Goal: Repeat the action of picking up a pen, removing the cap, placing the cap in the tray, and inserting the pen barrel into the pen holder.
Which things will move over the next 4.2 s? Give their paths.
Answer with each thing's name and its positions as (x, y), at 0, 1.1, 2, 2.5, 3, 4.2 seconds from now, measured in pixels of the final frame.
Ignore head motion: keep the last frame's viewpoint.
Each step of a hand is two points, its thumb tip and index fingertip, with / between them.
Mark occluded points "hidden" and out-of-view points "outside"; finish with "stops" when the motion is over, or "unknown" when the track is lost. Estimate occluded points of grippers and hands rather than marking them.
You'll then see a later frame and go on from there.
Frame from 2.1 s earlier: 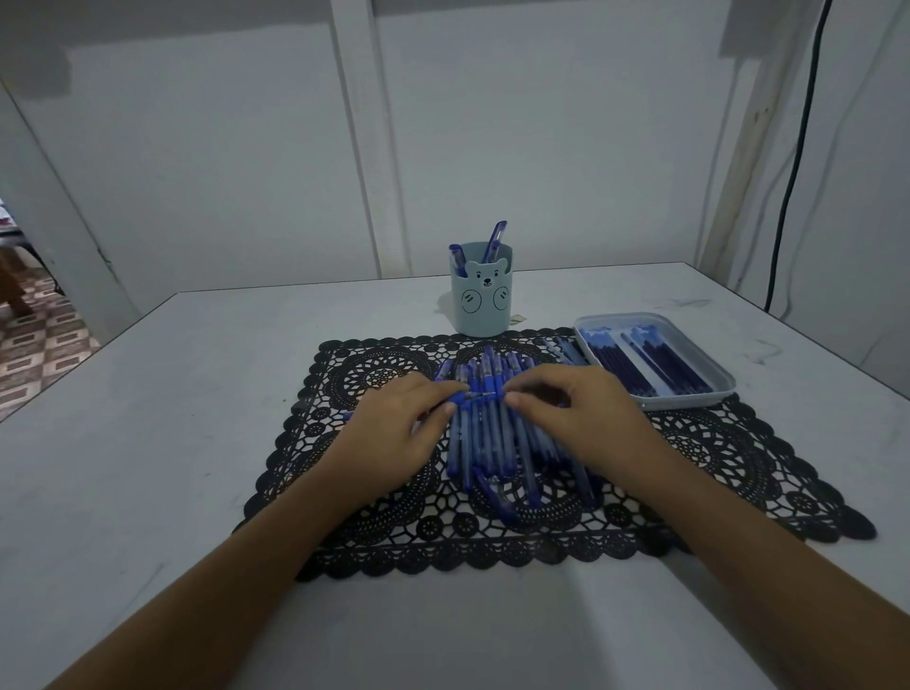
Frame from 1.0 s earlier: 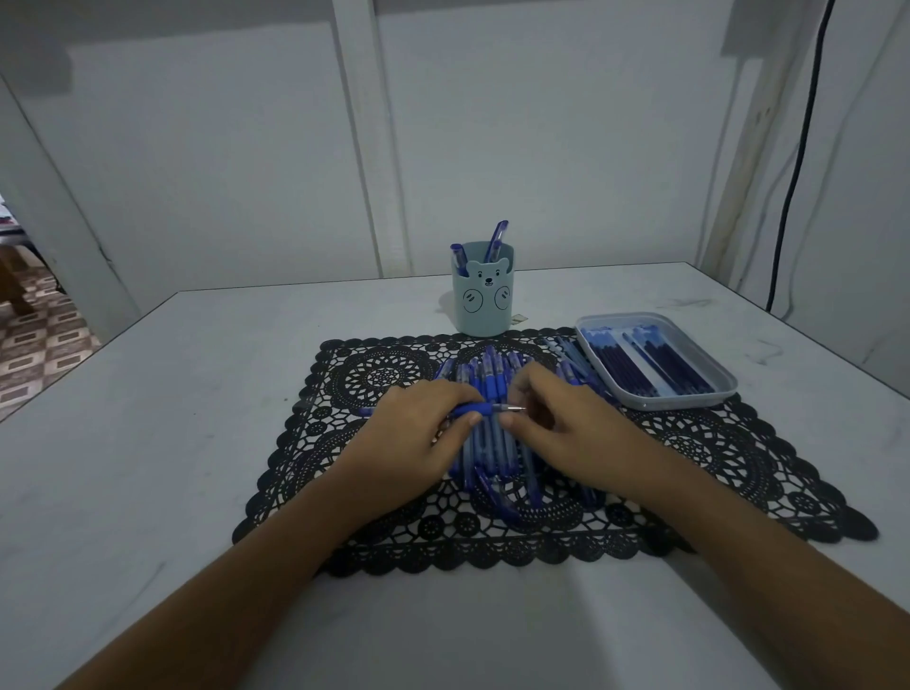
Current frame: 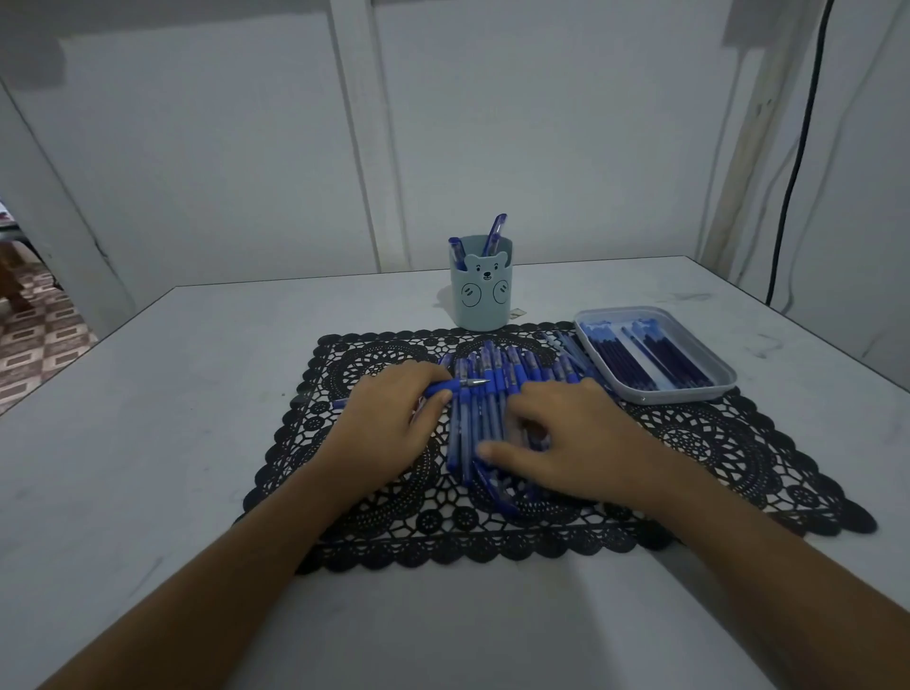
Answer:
blue gel pen: (421, 393) (443, 401) (448, 174) (474, 240) (483, 245) (483, 245)
blue gel pen: (442, 366) (442, 366) (442, 366) (442, 366) (424, 405) (459, 397)
translucent blue pen cap: (499, 499) (506, 383) (449, 105) (472, 217) (483, 228) (483, 228)
translucent blue pen cap: hidden hidden (443, 365) (443, 365) (445, 365) (514, 401)
left hand: (452, 390)/(455, 383) (472, 399)/(483, 390) (459, 140)/(460, 134) (487, 210)/(472, 208) (438, 376)/(412, 384) (466, 397)/(469, 397)
right hand: (473, 446)/(518, 446) (497, 385)/(487, 384) (511, 383)/(509, 351) (512, 382)/(508, 349) (512, 381)/(507, 349) (488, 404)/(495, 398)

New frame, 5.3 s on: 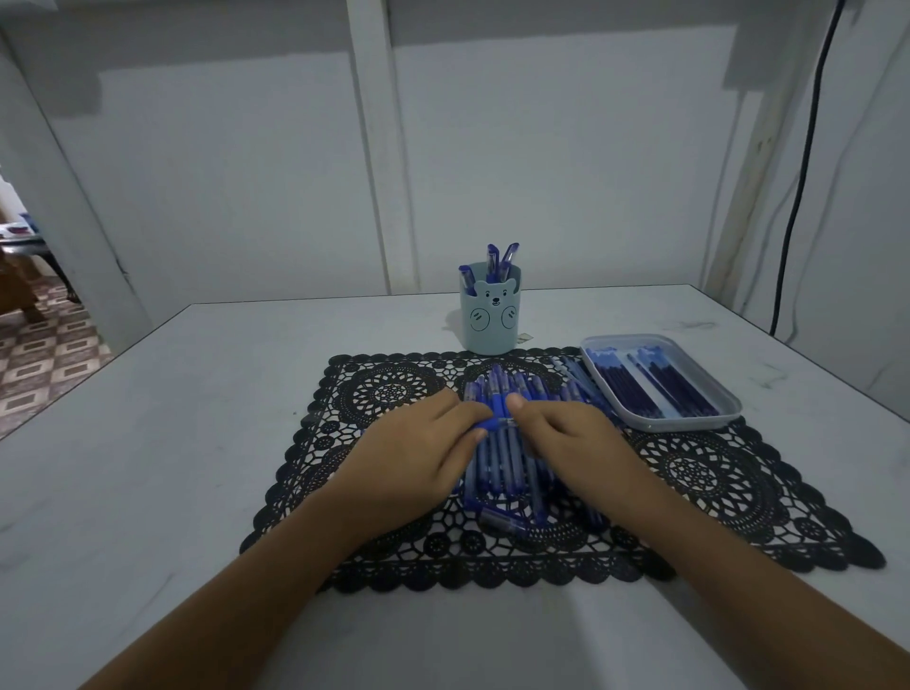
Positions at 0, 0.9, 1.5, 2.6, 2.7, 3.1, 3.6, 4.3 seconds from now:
blue gel pen: (462, 424) (454, 436) (446, 440) (447, 439) (448, 444) (408, 417) (411, 423) (421, 431)
empty clear pen refill: hidden hidden hidden hidden (491, 435) (561, 357) (586, 370) (573, 369)
left hand: (483, 428)/(492, 418) (483, 431)/(497, 428) (471, 428)/(484, 434) (483, 433)/(485, 424) (489, 438)/(489, 435) (444, 404)/(448, 398) (442, 409)/(443, 410) (450, 420)/(451, 419)
right hand: (507, 395)/(540, 450) (501, 406)/(509, 443) (502, 425)/(498, 422) (504, 405)/(502, 416) (495, 429)/(492, 438) (623, 346)/(616, 356) (599, 375)/(612, 380) (664, 395)/(670, 398)

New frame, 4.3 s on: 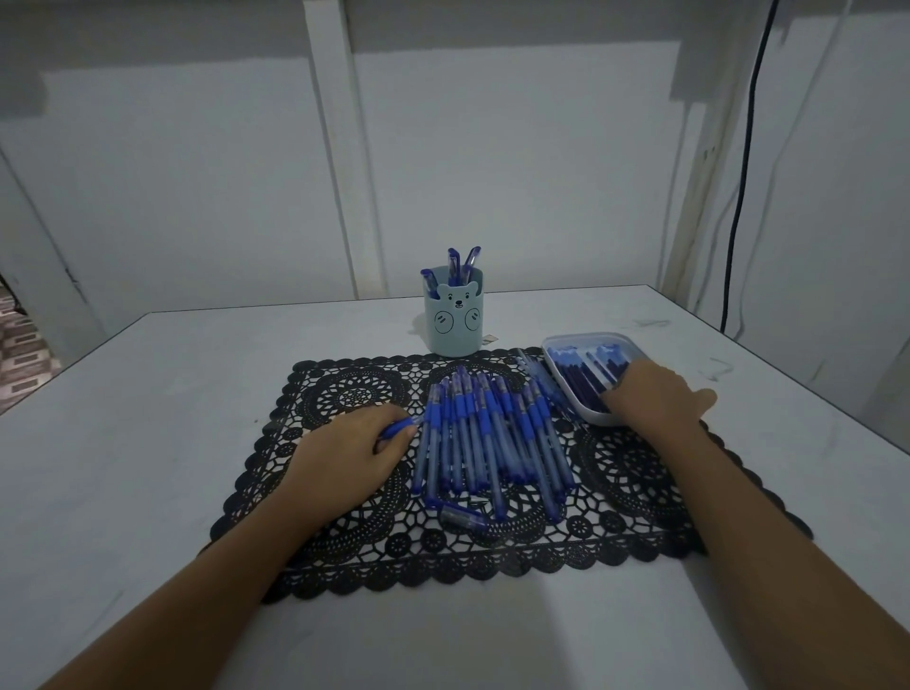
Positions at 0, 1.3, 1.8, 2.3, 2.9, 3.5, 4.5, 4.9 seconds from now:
blue gel pen: (382, 434) (377, 414) (378, 415) (413, 442) (395, 427) (391, 433) (406, 437) (414, 442)
blue ink refill: (603, 370) (464, 395) (462, 399) (444, 430) hidden hidden hidden hidden
small silver pen tip: hidden hidden hidden hidden hidden (467, 450) (461, 426) (469, 432)
left hand: (412, 422)/(414, 422) (398, 405)/(416, 385) (397, 402)/(420, 385) (447, 444)/(455, 430) (420, 418)/(434, 405) (420, 423)/(430, 406) (453, 432)/(453, 403) (458, 439)/(464, 421)
right hand: (619, 391)/(625, 394) (508, 391)/(494, 391) (507, 394)/(492, 393) (447, 429)/(444, 420) (466, 441)/(459, 436) (453, 456)/(452, 457) (457, 423)/(471, 442) (459, 411)/(477, 445)

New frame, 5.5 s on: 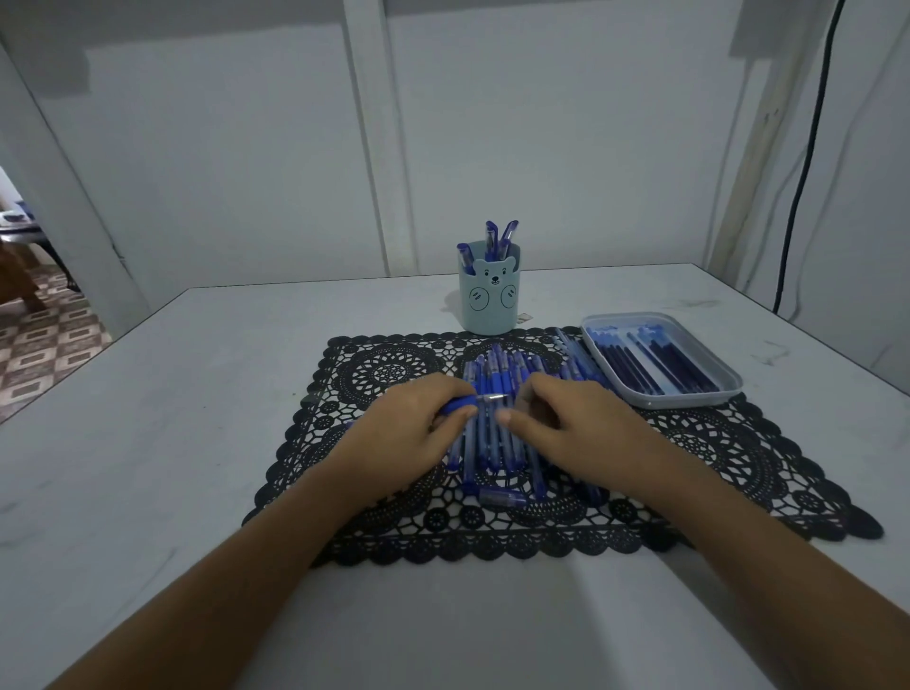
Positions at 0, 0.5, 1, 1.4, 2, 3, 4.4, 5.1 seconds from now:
blue gel pen: (439, 411) (422, 404) (437, 411) (446, 410) (453, 389) (502, 239) stops
translucent blue pen cap: (502, 497) (532, 391) (528, 387) (518, 397) (505, 370) (504, 226) stops
translucent blue pen cap: hidden hidden hidden hidden hidden (471, 369) (499, 406) (501, 435)
small silver pen tip: (495, 397) (482, 381) (498, 398) (502, 400) hidden hidden hidden hidden
left hand: (479, 405)/(481, 394) (465, 391)/(477, 375) (470, 405)/(474, 401) (482, 407)/(483, 405) (476, 385)/(495, 390) (457, 212)/(470, 215) (468, 405)/(473, 404) (466, 427)/(471, 428)
right hand: (489, 413)/(513, 422) (513, 390)/(506, 397) (509, 387)/(501, 383) (506, 395)/(493, 391) (509, 368)/(494, 350) (520, 388)/(514, 353) (495, 431)/(486, 384) (474, 436)/(462, 426)

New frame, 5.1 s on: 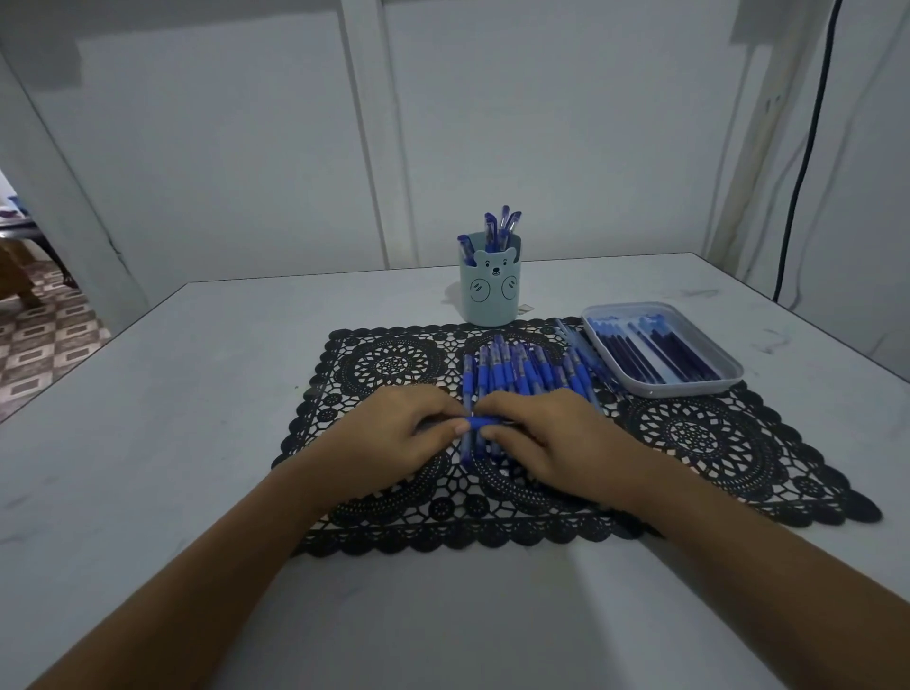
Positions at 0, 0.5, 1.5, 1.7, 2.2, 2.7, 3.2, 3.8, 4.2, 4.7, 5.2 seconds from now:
blue gel pen: (452, 423) (409, 393) (442, 410) (442, 412) (437, 412) (402, 397) (411, 404) (409, 396) (408, 396) (410, 402) (414, 405)
translucent blue pen cap: (505, 425) (513, 426) (510, 463) stops
empty clear pen refill: hidden hidden hidden hidden hidden hidden hidden (521, 366) (588, 348) (576, 336) (576, 336)
small silver pen tip: hidden (469, 377) (508, 396) (502, 399) (500, 399) (494, 434) (495, 479) (514, 480) stops
left hand: (470, 417)/(475, 419) (434, 388)/(436, 384) (470, 403)/(477, 406) (472, 404)/(478, 405) (465, 408)/(475, 407) (429, 387)/(438, 398) (438, 396)/(445, 398) (434, 389)/(443, 381) (427, 386)/(435, 376) (434, 394)/(441, 385) (436, 396)/(444, 388)
right hand: (477, 427)/(465, 416) (490, 433)/(466, 412) (489, 399)/(500, 402) (492, 388)/(504, 417) (494, 388)/(487, 392) (487, 433)/(479, 431) (484, 458)/(468, 451) (582, 331)/(574, 340) (599, 355)/(606, 355) (654, 359)/(665, 368) (646, 360)/(663, 371)

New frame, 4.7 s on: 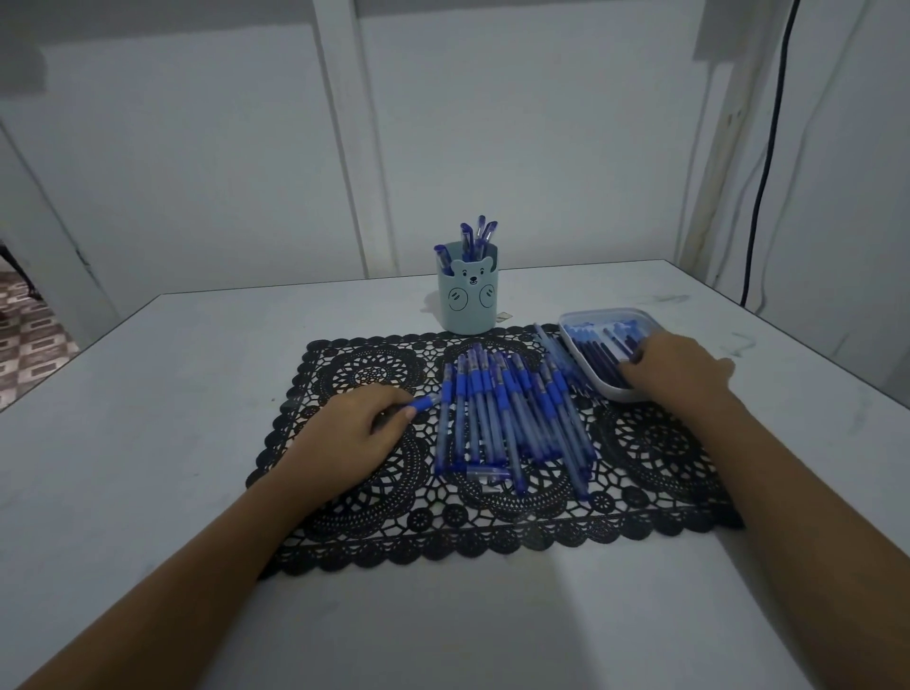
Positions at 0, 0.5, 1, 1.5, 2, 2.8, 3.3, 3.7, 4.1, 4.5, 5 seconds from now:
blue gel pen: (388, 413) (392, 416) (393, 417) (388, 409) (379, 397) (384, 412) (405, 426) (414, 427) (399, 418) (407, 425) (417, 429)
blue ink refill: hidden hidden (621, 343) (602, 304) (465, 382) (468, 395) (466, 405) (449, 415) hidden hidden hidden
small silver pen tip: (492, 489) (492, 489) (492, 489) (492, 489) (492, 489) (492, 489) (492, 489) (492, 489) (487, 491) (488, 393) (468, 412)
left hand: (411, 405)/(419, 395) (414, 406)/(422, 398) (416, 408)/(421, 399) (414, 403)/(419, 399) (408, 387)/(425, 362) (419, 401)/(441, 379) (435, 420)/(463, 393) (442, 423)/(466, 394) (428, 411)/(450, 387) (436, 419)/(461, 394) (454, 426)/(463, 409)
right hand: (628, 365)/(639, 373) (620, 365)/(637, 376) (600, 362)/(634, 375) (615, 319)/(617, 334) (513, 372)/(498, 372) (513, 384)/(498, 388) (496, 377)/(491, 384) (481, 385)/(475, 400) (471, 506)/(459, 485) (487, 389)/(474, 386) (463, 403)/(473, 426)

